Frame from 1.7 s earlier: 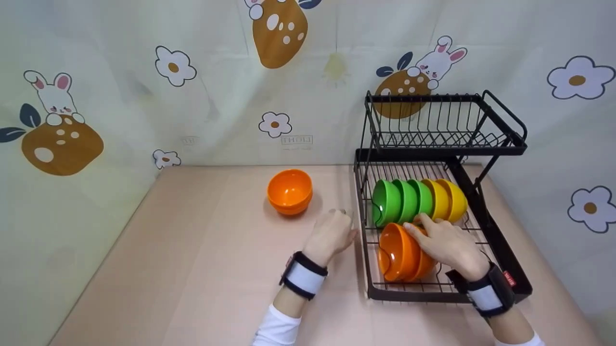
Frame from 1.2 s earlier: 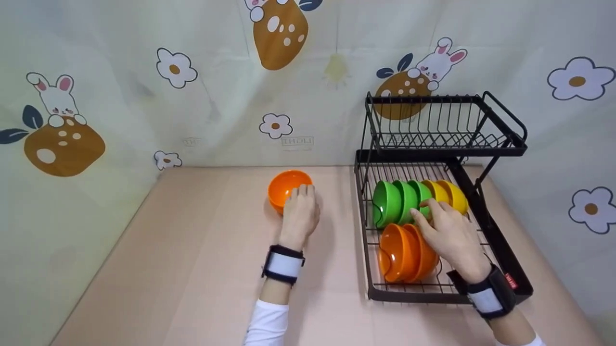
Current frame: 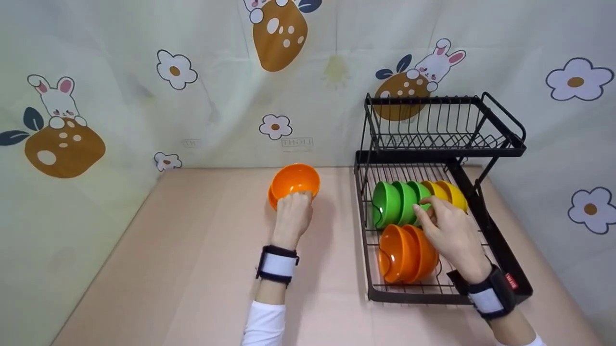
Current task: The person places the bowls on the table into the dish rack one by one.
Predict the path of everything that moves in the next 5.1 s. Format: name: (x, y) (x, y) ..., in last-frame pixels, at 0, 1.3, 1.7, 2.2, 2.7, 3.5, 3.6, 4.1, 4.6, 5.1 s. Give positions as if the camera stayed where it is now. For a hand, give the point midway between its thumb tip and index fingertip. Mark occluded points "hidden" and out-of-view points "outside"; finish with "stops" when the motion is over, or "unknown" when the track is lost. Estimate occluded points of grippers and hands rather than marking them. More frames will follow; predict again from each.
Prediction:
orange plastic bowl: (295, 184) (398, 204) (407, 208) (429, 205) (446, 205) (456, 217) (457, 219) (449, 235) (438, 250) (435, 253)
orange plastic bowl: (273, 197) (273, 197) (273, 197) (273, 197) (273, 197) (273, 197) (273, 197) (273, 197) (289, 191) (289, 191)
left hand: (303, 206) (393, 237) (403, 240) (404, 241) (379, 226) (317, 204) (313, 205) (301, 209) (298, 210) (295, 216)
right hand: (413, 208) (416, 195) (421, 194) (446, 188) (465, 187) (462, 196) (461, 197) (443, 208) (426, 220) (420, 223)

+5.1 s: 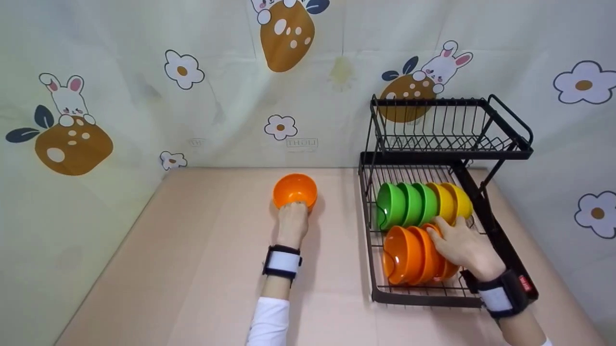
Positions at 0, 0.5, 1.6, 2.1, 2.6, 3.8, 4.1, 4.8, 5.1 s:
orange plastic bowl: (295, 191) (296, 192) (297, 192) (312, 185) (342, 184) (404, 206) (412, 210) (420, 215) (427, 212)
left hand: (299, 216) (300, 217) (302, 213) (311, 209) (340, 212) (395, 240) (402, 244) (405, 242) (385, 225)
right hand: (424, 225) (424, 227) (425, 222) (426, 216) (427, 204) (426, 199) (429, 198) (434, 196) (440, 195)

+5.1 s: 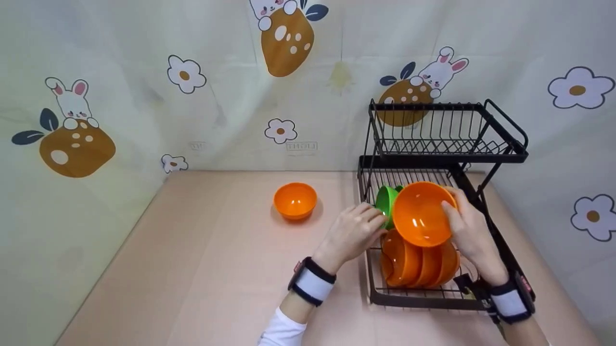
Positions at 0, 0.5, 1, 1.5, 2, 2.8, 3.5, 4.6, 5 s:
orange plastic bowl: (424, 214) (441, 213) (464, 217) (467, 236) (461, 253) (457, 257) (456, 264) stops
orange plastic bowl: (295, 201) (295, 201) (295, 201) (296, 197) (296, 197) (296, 197) (298, 201) (347, 195) (371, 201)
left hand: (383, 227) (331, 208) (304, 211) (303, 217) (301, 218) (300, 219) (302, 219) (336, 220) (354, 226)
right hand: (438, 197) (452, 195) (471, 198) (464, 212) (448, 225) (440, 232) (441, 232) (435, 210) (423, 207)

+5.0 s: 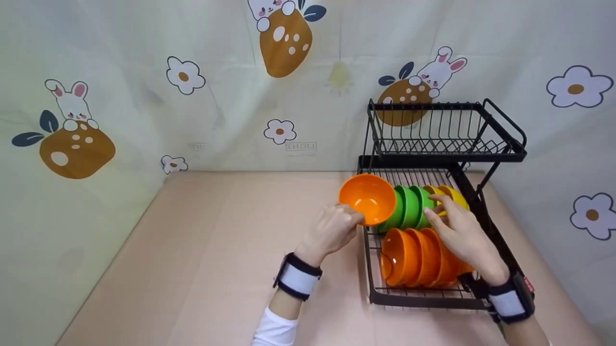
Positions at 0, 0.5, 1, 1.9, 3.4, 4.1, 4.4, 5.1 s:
orange plastic bowl: (367, 200) (385, 205) (400, 212) (416, 211) (482, 214) (483, 246) (480, 252) (474, 256)
left hand: (353, 226) (371, 235) (383, 242) (383, 231) (366, 258) stops
right hand: (421, 206) (413, 205) (415, 201) (427, 195) (484, 197) (471, 222) (465, 227) (455, 232)

